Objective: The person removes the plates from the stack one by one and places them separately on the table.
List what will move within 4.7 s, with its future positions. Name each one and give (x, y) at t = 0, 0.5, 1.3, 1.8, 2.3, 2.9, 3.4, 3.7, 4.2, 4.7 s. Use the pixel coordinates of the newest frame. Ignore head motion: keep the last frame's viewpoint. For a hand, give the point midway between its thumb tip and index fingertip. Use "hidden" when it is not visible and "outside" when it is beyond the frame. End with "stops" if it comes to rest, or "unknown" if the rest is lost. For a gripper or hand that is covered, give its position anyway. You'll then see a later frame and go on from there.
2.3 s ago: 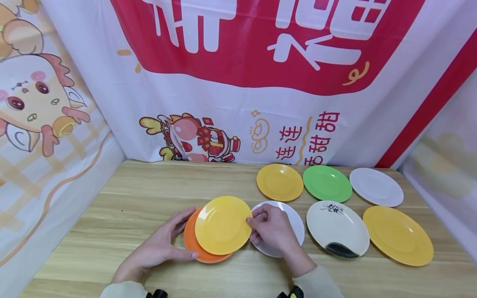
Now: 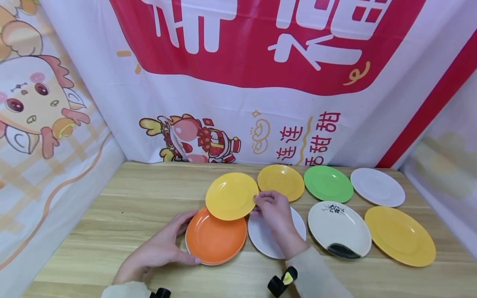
small yellow plate: (232, 196) (229, 187) (232, 185) stops
right hand: (252, 195) (247, 188) (249, 188) (251, 188) (251, 187) (251, 187) (251, 187) (251, 184) (243, 185) (238, 198)

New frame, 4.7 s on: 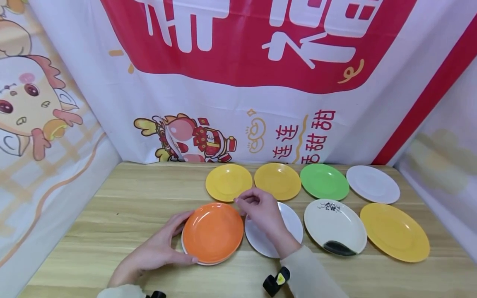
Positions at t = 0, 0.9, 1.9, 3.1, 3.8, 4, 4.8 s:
orange plate: (213, 233) (213, 233) (213, 233) (212, 232) (206, 232) (206, 231) (198, 223)
right hand: (234, 198) (225, 220) (223, 231) stops

